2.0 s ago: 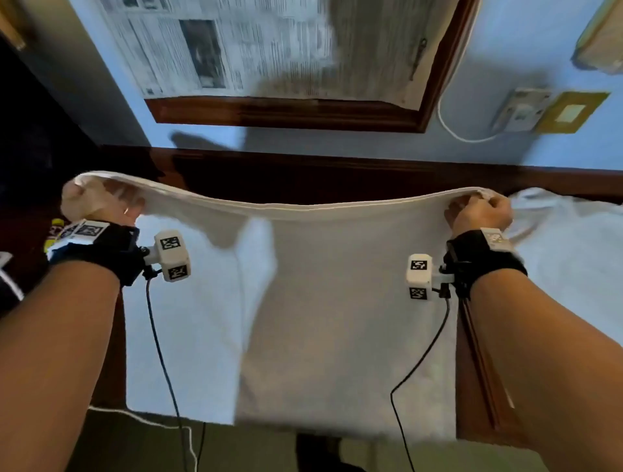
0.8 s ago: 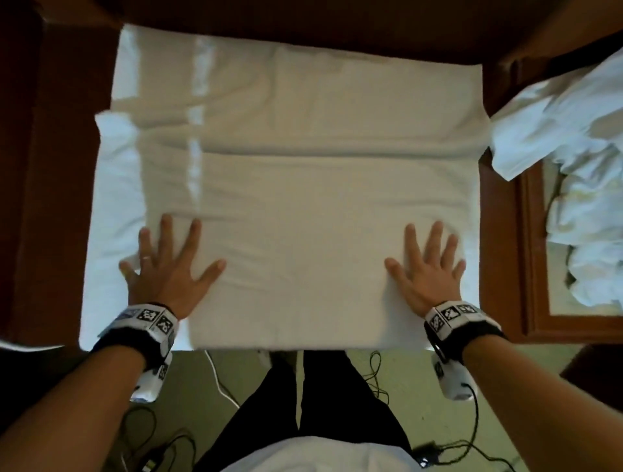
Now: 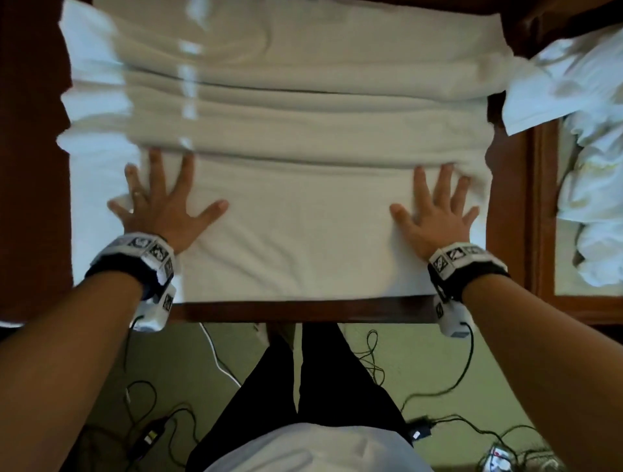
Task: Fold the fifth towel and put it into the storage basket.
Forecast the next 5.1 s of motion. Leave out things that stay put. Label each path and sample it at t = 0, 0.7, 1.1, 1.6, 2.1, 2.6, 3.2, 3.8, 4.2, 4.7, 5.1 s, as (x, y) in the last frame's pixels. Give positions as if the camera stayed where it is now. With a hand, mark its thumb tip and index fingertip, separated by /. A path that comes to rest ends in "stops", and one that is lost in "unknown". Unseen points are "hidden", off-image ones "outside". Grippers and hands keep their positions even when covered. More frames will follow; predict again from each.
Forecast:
white hotel towel with gold lettering: (284, 151) (280, 174) (283, 189) (289, 203) (295, 147) (293, 143) (292, 177) (298, 178) (299, 185) (294, 209) (298, 203)
left hand: (227, 204)/(191, 158) (220, 329)/(205, 261) (137, 340)/(159, 310) (83, 273)/(108, 273) (89, 138)/(96, 149) (202, 222)/(183, 179) (255, 272)/(241, 219) (235, 269)/(228, 222) (206, 249)/(192, 198) (212, 202)/(200, 190) (213, 94)/(208, 50)
right hand: (393, 207)/(417, 172) (373, 324)/(390, 266) (438, 323)/(431, 302) (476, 280)/(463, 274) (477, 158)/(467, 157) (400, 222)/(419, 187) (308, 254)/(314, 213) (353, 255)/(367, 216) (351, 261)/(365, 218) (391, 212)/(392, 198) (426, 104)/(427, 69)

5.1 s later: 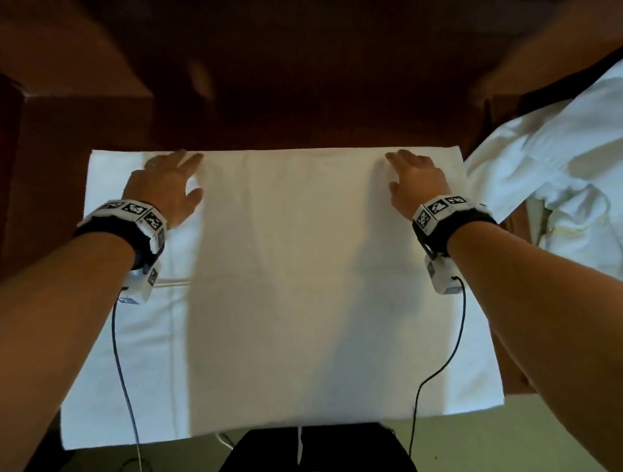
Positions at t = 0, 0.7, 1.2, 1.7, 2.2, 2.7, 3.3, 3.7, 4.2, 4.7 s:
white hotel towel with gold lettering: (282, 282) (288, 270) (281, 350) (276, 330) (276, 330) (279, 340) (279, 339) (263, 333) (244, 319) (388, 259)
left hand: (199, 190)/(194, 154) (170, 151)/(135, 145) (140, 377)/(124, 363) (172, 391)/(188, 352) (178, 407)/(191, 366) (111, 439)/(114, 396) (169, 373)/(139, 334) (248, 368)/(229, 319) (233, 338)/(211, 294) (252, 354)/(242, 319)
right hand: (395, 184)/(392, 153) (424, 145)/(434, 137) (443, 344)/(445, 332) (448, 378)/(433, 338) (470, 399)/(446, 345) (410, 413)/(404, 373) (293, 386)/(302, 336) (385, 351)/(398, 310) (449, 329)/(457, 316) (614, 142)/outside

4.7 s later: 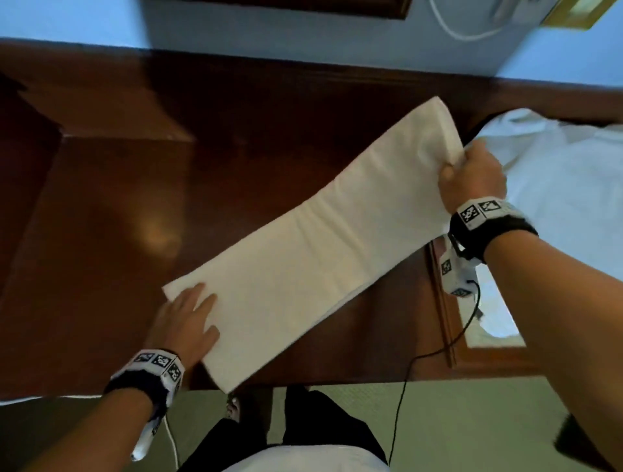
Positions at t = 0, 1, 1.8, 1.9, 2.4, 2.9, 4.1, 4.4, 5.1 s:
white hotel towel with gold lettering: (321, 248) (290, 284) (296, 293) (295, 294) (293, 299) (302, 290) (416, 350) outside outside
left hand: (215, 331)/(211, 307) (226, 319)/(243, 310) (223, 359)/(238, 334) (220, 344)/(238, 333) (271, 337)/(284, 299) (300, 273)/(311, 234) (392, 306)/(374, 273) outside/(599, 306) outside
right hand: (452, 165)/(464, 158) (318, 377)/(312, 351) (313, 392)/(319, 375) (321, 389)/(322, 376) (300, 340)/(320, 315) (329, 281)/(345, 258) (440, 341)/(457, 341) outside outside

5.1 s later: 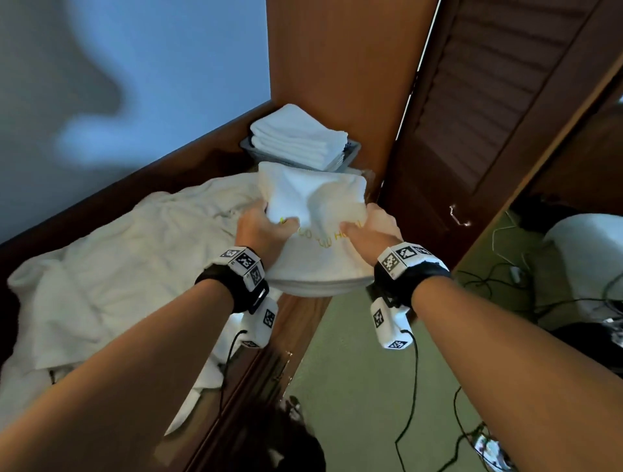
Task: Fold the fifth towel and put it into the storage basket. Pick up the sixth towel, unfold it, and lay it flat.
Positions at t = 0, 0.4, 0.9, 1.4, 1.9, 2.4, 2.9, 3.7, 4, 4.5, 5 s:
white hotel towel with gold lettering: (314, 229) (333, 142) (313, 98) (307, 85) (309, 103) (311, 87) (311, 90) (286, 108) stops
white hotel towel with gold lettering and a stain: (127, 272) (127, 272) (127, 272) (127, 272) (127, 272) (127, 272) (127, 272) (127, 272) (127, 272) (158, 299) (159, 295)
left hand: (297, 217)/(279, 221) (319, 146)/(306, 145) (309, 117)/(297, 118) (308, 113)/(296, 116) (320, 130)/(306, 133) (287, 123)/(270, 114) (288, 129)/(272, 120) (172, 208)/(159, 217) (131, 276)/(118, 289) (131, 326)/(132, 335) (75, 321)/(82, 333)
right hand: (343, 222)/(359, 218) (356, 148)/(369, 147) (329, 105)/(335, 103) (317, 101)/(319, 99) (331, 126)/(331, 127) (307, 129)/(302, 125) (308, 135)/(303, 131) (260, 175)/(254, 175) (214, 219)/(211, 222) (169, 269)/(165, 266) (168, 240)/(170, 245)

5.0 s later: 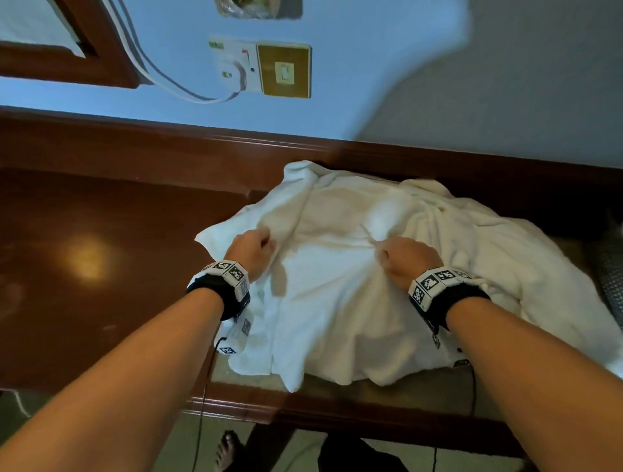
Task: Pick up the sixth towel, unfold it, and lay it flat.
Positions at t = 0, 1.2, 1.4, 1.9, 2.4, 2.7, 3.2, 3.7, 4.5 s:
white hotel towel with gold lettering and a stain: (331, 277) (317, 236) (324, 245) (280, 253) (265, 270) (263, 269) (218, 272) (172, 259) (243, 246)
left hand: (271, 240)/(264, 254) outside outside/(69, 64) (15, 128)/(22, 134) (116, 179)/(137, 150) (50, 133)/(67, 158) outside outside unknown
right hand: (387, 251)/(384, 254) (206, 110)/(259, 113) (190, 111)/(217, 124) (269, 208)/(284, 227) (90, 93)/(81, 105) (184, 185)/(209, 196) (94, 186)/(123, 200) (57, 153)/(63, 138) (278, 378)/(283, 386)

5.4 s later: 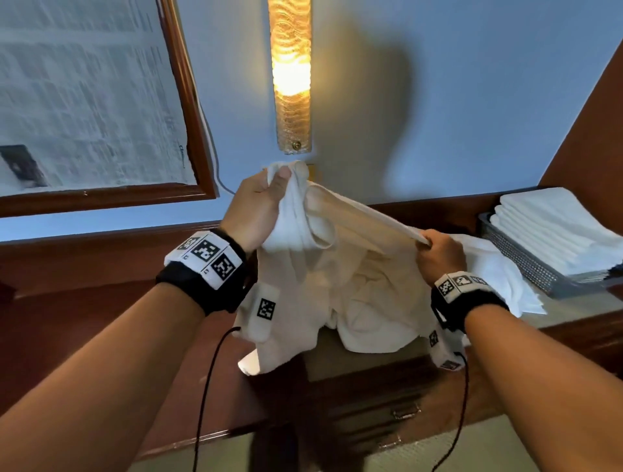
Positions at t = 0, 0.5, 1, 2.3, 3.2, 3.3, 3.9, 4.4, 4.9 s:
white hotel towel with gold lettering and a stain: (326, 268) (200, 368) outside outside hidden hidden outside outside outside
left hand: (289, 165)/(296, 198) (161, 232)/(188, 254) outside outside unknown
right hand: (419, 245)/(411, 245) (201, 247)/(199, 255) (215, 386)/(212, 404) outside unknown

